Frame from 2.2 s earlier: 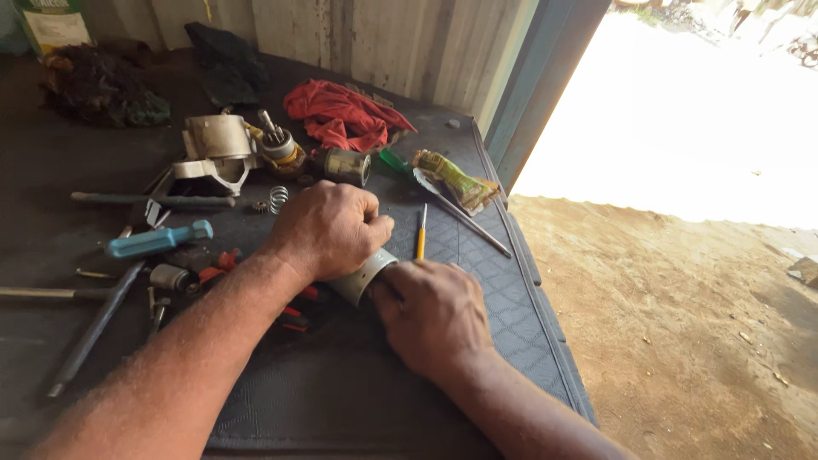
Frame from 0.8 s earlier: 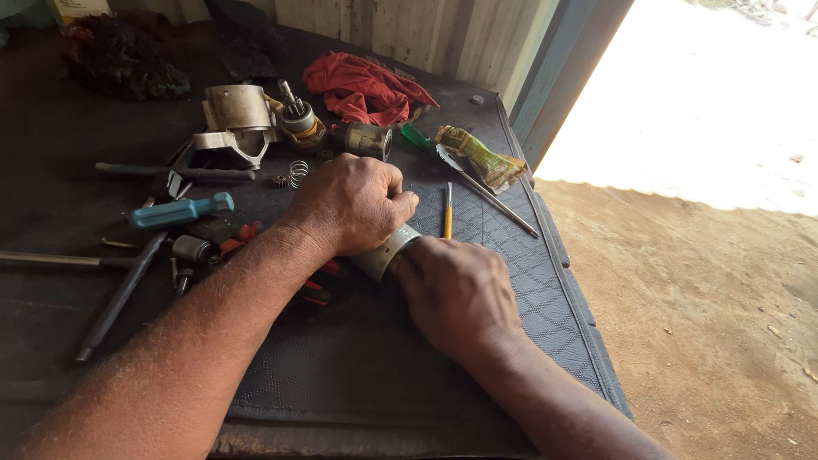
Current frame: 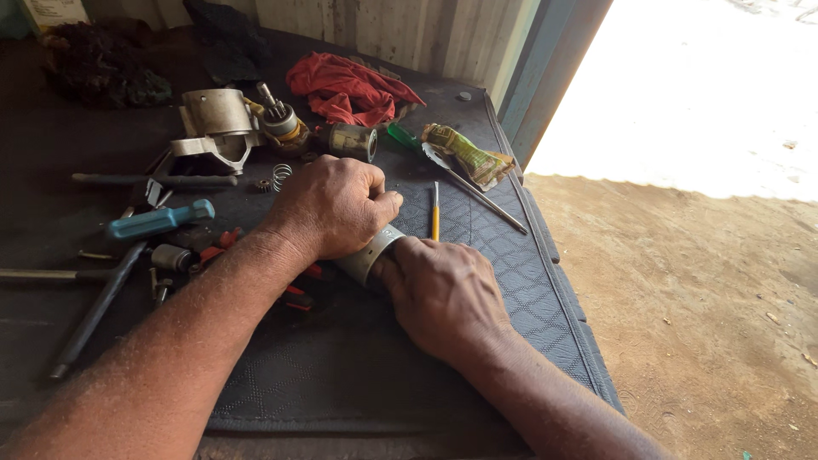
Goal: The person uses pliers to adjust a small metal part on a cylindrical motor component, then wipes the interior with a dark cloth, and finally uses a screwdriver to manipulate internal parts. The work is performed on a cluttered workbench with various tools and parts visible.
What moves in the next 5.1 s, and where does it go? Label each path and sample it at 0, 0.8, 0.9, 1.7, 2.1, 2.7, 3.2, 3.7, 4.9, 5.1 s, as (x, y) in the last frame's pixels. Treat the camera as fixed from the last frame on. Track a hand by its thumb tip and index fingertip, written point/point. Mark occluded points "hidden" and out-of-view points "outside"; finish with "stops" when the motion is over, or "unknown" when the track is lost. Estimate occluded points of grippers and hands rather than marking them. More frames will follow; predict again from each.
left hand: (395, 198)/(377, 207) (393, 199)/(375, 210) (393, 199)/(374, 210) (391, 200)/(371, 211) (392, 200)/(371, 209) (396, 200)/(377, 207) (400, 201)/(382, 205) (397, 200)/(380, 206) (393, 185)/(377, 170) (394, 196)/(373, 195)
right hand: (379, 265)/(405, 274) (398, 294)/(385, 266) (401, 293)/(384, 262) (391, 285)/(383, 269) (399, 307)/(372, 277) (391, 293)/(400, 286) (392, 276)/(391, 264) (391, 266)/(397, 260) (388, 271)/(401, 267) (388, 263)/(401, 259)

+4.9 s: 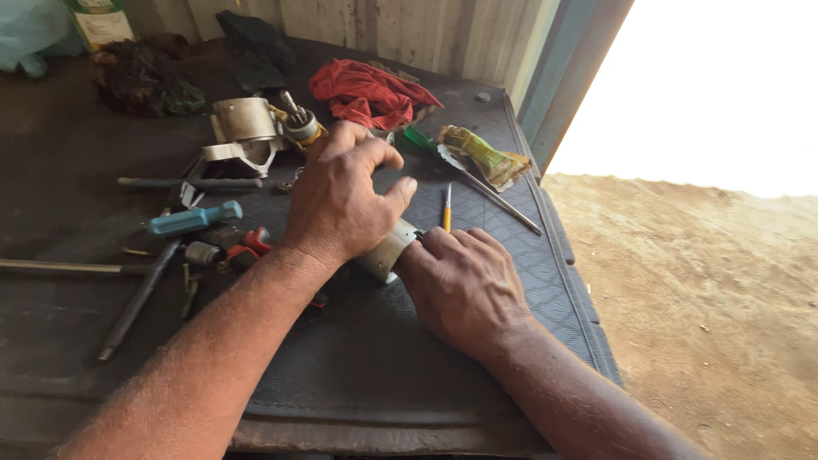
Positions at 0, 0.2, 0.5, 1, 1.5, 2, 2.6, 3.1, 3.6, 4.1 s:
small dark wiping cloth: hidden hidden hidden hidden (487, 233) (463, 255) (438, 278) (443, 252) (448, 225) (412, 247)
left hand: (409, 186)/(394, 172) (410, 197)/(390, 196) (406, 197)/(383, 198) (408, 194)/(387, 194) (408, 196)/(386, 199) (408, 194)/(386, 198) (405, 192)/(380, 198) (400, 193)/(373, 198) stops
right hand: (403, 270)/(415, 266) (404, 262)/(417, 258) (405, 256)/(419, 254) (407, 272)/(417, 264) (466, 232)/(479, 226) (408, 275)/(417, 261) (435, 236)/(456, 256) (418, 277)/(405, 260) (456, 257)/(439, 254) (423, 279)/(405, 270)

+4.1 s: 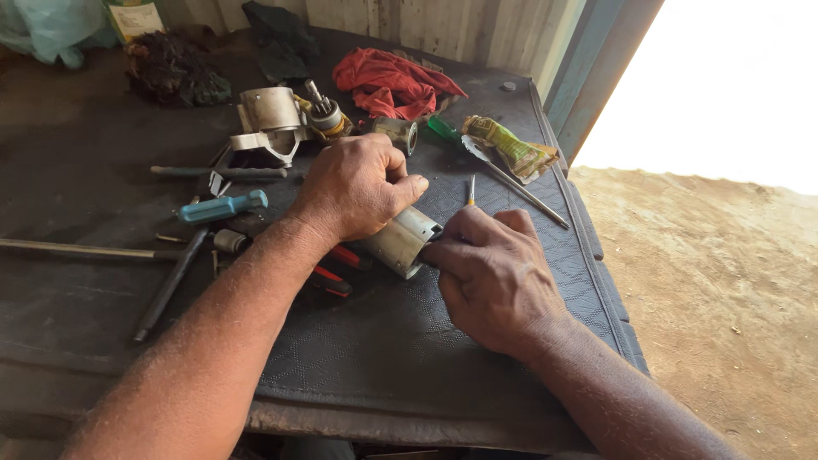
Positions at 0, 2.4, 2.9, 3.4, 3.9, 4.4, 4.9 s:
silver cylindrical motor housing: (401, 239) (400, 251) (401, 245) (405, 243) (399, 237) (383, 222) (400, 223)
small dark wiping cloth: (435, 239) (467, 226) (467, 226) (467, 226) (504, 191) (494, 209) (466, 222)
left hand: (423, 185)/(395, 190) (446, 198)/(387, 205) (446, 191)/(393, 193) (439, 195)/(417, 191) (424, 165)/(395, 187) (408, 169)/(400, 162) (418, 167)/(390, 179)

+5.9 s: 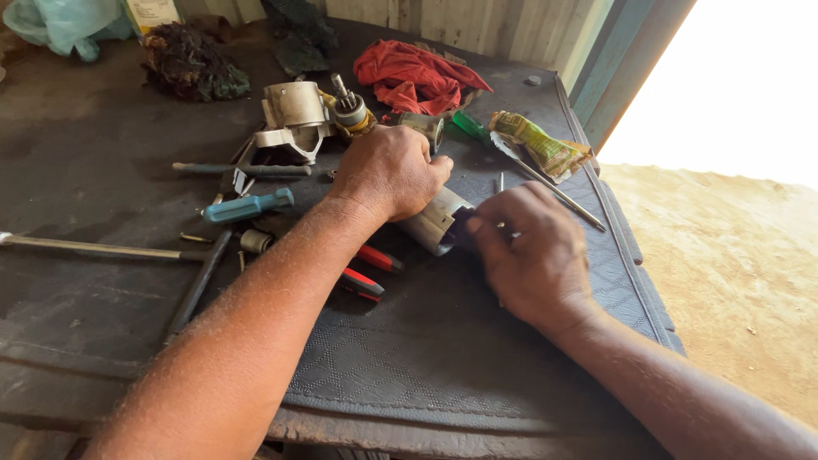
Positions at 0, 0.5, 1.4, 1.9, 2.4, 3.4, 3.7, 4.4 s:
small dark wiping cloth: (463, 227) (453, 236) (555, 160) (498, 192) stops
yellow-handled thin screwdriver: (501, 183) (501, 183) (501, 183) (512, 230) (585, 177) (590, 260) (577, 251) (571, 246)
left hand: (444, 159)/(422, 172) (441, 161)/(419, 172) (438, 164)/(415, 173) (438, 164)/(416, 172) (443, 164)/(420, 170) (470, 155)/(416, 196) (460, 170)/(429, 184) (449, 169)/(431, 175)
right hand: (476, 226)/(486, 220) (462, 262)/(451, 236) (563, 173)/(572, 150) (498, 247)/(503, 218) (601, 185)/(583, 168) (515, 241)/(514, 235) (505, 245)/(508, 238) (502, 240)/(500, 239)

